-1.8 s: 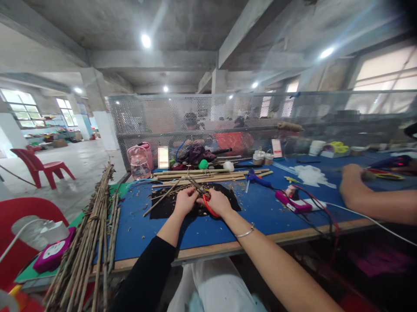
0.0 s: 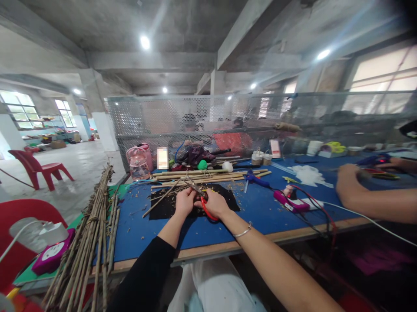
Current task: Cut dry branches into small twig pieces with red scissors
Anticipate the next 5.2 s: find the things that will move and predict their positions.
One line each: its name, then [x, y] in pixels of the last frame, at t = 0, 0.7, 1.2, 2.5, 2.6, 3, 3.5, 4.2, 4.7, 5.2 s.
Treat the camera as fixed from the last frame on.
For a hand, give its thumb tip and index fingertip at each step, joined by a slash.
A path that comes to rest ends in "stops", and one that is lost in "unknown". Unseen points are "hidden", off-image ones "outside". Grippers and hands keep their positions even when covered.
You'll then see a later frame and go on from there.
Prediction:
red-handled scissors: [203, 198] [203, 198] [203, 198] [210, 192] [209, 192] [203, 197] stops
thin dry twig: [196, 192] [196, 193] [196, 193] [187, 183] [188, 183] [194, 189] [195, 189] [195, 188] stops
left hand: [196, 191]/[199, 191] [198, 194]/[200, 191] [197, 193]/[200, 190] [191, 189]/[188, 186] [191, 188]/[189, 187] [197, 193]/[196, 190] stops
right hand: [197, 204]/[205, 197] [197, 203]/[204, 196] [197, 204]/[206, 198] [204, 192]/[210, 195] [203, 194]/[209, 194] [198, 204]/[204, 193] stops

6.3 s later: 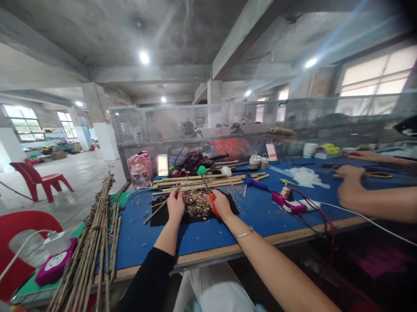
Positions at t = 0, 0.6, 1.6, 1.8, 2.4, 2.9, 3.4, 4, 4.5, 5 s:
red-handled scissors: [211, 197] [204, 200] stops
thin dry twig: [180, 187] [192, 191] [195, 196] [196, 197] [194, 196] [194, 197] [193, 196] [193, 197] [193, 195] [188, 192]
left hand: [180, 190]/[180, 187] [194, 195]/[193, 191] [197, 198]/[198, 195] [199, 199]/[199, 198] [196, 198]/[197, 194] [195, 199]/[199, 200] [194, 198]/[198, 198] [195, 199]/[199, 199] [193, 200]/[197, 200] [188, 196]/[192, 195]
right hand: [207, 194]/[211, 198] [200, 206]/[206, 197] stops

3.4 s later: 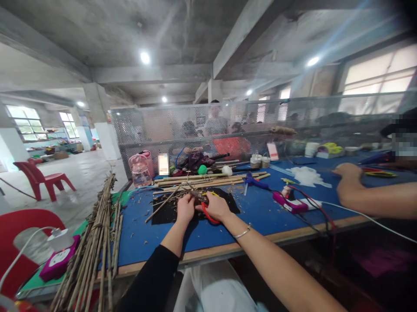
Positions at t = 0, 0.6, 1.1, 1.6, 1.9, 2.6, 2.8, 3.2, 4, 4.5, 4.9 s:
red-handled scissors: [203, 202] [204, 201] [203, 201] [203, 201] [204, 201] [212, 195] [210, 195] [207, 198] [203, 201] stops
thin dry twig: [194, 195] [194, 196] [193, 195] [189, 191] [190, 191] [180, 187] [187, 188] [192, 191] [196, 197] stops
left hand: [195, 198]/[199, 198] [196, 198]/[200, 198] [194, 199]/[198, 199] [189, 195]/[193, 194] [190, 194]/[193, 193] [179, 192]/[181, 192] [187, 193]/[188, 191] [193, 194]/[193, 191] [197, 197]/[200, 199] [196, 196]/[199, 194] [198, 198]/[201, 201]
right hand: [198, 207]/[207, 200] [198, 206]/[206, 199] [198, 206]/[207, 202] [198, 205]/[207, 203] [200, 203]/[208, 201] [207, 195]/[213, 198] [205, 196]/[211, 198] [201, 200]/[208, 198] [197, 207]/[205, 196] stops

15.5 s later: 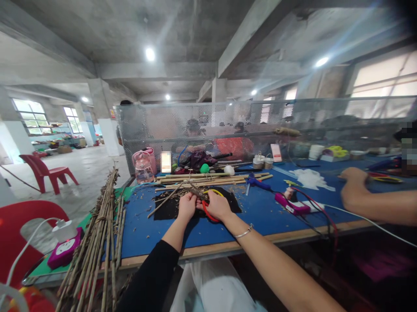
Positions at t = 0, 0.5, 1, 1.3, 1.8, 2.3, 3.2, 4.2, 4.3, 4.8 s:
left hand: [198, 196]/[200, 198] [197, 195]/[199, 198] [194, 194]/[194, 192] [196, 194]/[195, 194] [198, 192]/[198, 194] [199, 196]/[200, 196] [197, 196]/[199, 198] [191, 194]/[193, 194] stops

